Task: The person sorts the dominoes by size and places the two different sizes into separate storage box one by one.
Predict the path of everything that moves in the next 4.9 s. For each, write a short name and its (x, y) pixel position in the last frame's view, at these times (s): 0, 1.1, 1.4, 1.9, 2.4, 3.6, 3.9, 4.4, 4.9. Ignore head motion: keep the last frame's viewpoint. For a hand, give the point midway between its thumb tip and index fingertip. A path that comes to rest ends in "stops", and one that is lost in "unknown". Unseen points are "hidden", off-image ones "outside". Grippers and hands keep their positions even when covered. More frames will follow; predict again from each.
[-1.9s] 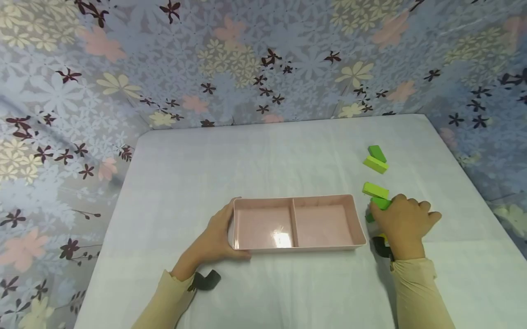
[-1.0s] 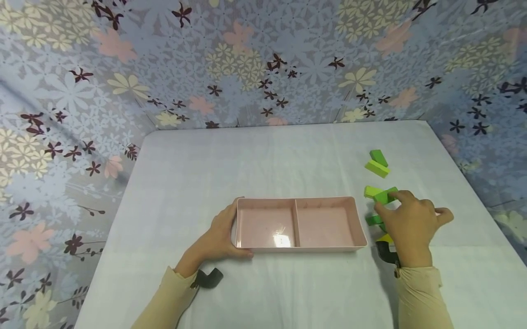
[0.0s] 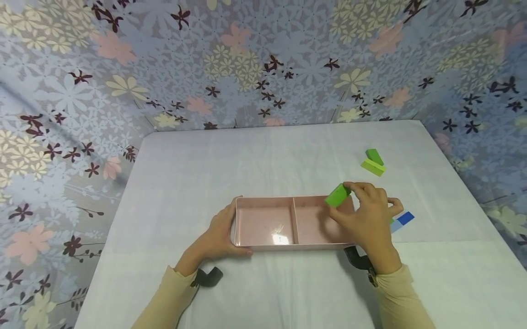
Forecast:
green domino block: (338, 196) (287, 210) (271, 218) (256, 221) (244, 222) (241, 226) stops
right hand: (341, 196) (292, 210) (275, 217) (259, 222) (247, 223) (245, 228) (245, 229) (245, 230) (249, 226)

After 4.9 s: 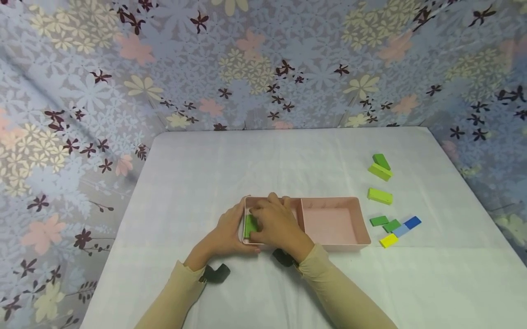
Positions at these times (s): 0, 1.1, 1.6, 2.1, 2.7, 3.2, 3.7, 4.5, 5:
right hand: (257, 226) (321, 205) (352, 201) (375, 201) (385, 197) stops

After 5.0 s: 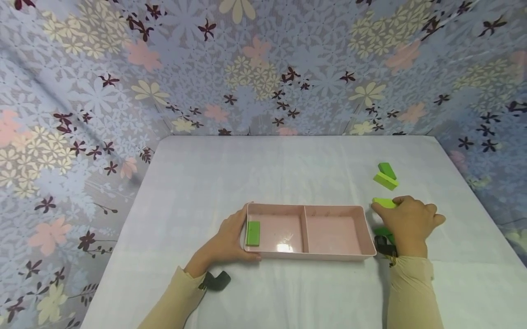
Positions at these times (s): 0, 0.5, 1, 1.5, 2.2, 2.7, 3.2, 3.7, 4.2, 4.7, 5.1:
lime green domino block: (385, 203) (383, 201) (370, 208) (333, 204) (290, 214) (273, 223) (264, 232) stops
right hand: (389, 202) (388, 200) (372, 207) (338, 204) (297, 214) (279, 223) (270, 232) (268, 234) (268, 231) (291, 211) (331, 208)

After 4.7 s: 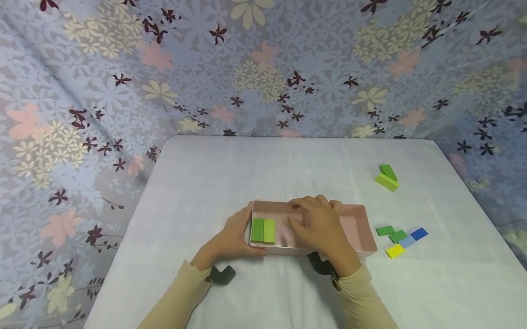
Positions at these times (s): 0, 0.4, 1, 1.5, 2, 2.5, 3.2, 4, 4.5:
right hand: (295, 210) (334, 207) (362, 201) (390, 195) (395, 191) (397, 186) (395, 186) (397, 181) (395, 181)

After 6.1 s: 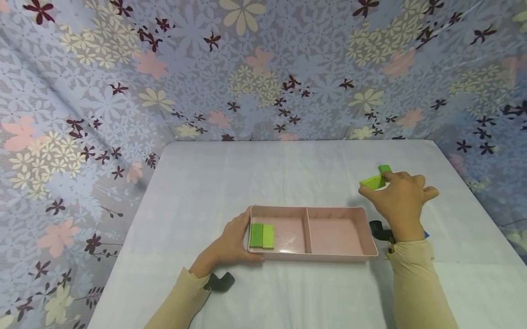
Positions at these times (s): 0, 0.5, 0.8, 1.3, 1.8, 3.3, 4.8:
lime green domino block: (373, 183) (370, 187) (371, 192) (356, 197) (332, 203) (287, 225) (279, 233)
right hand: (376, 178) (374, 185) (375, 189) (359, 194) (334, 201) (289, 225) (282, 237)

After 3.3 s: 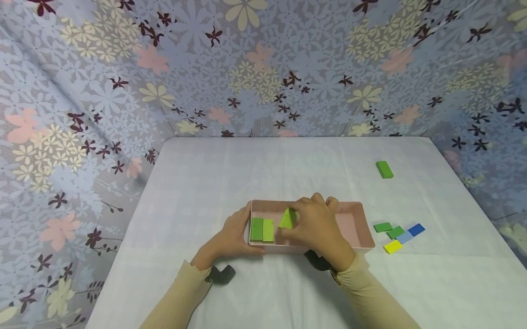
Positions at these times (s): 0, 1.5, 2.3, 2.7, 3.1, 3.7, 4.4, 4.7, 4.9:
lime green domino block: (287, 219) (279, 227) stops
right hand: (289, 219) (282, 231) (280, 230) (281, 227) (296, 221) (328, 213) (362, 204) (371, 200) (371, 197)

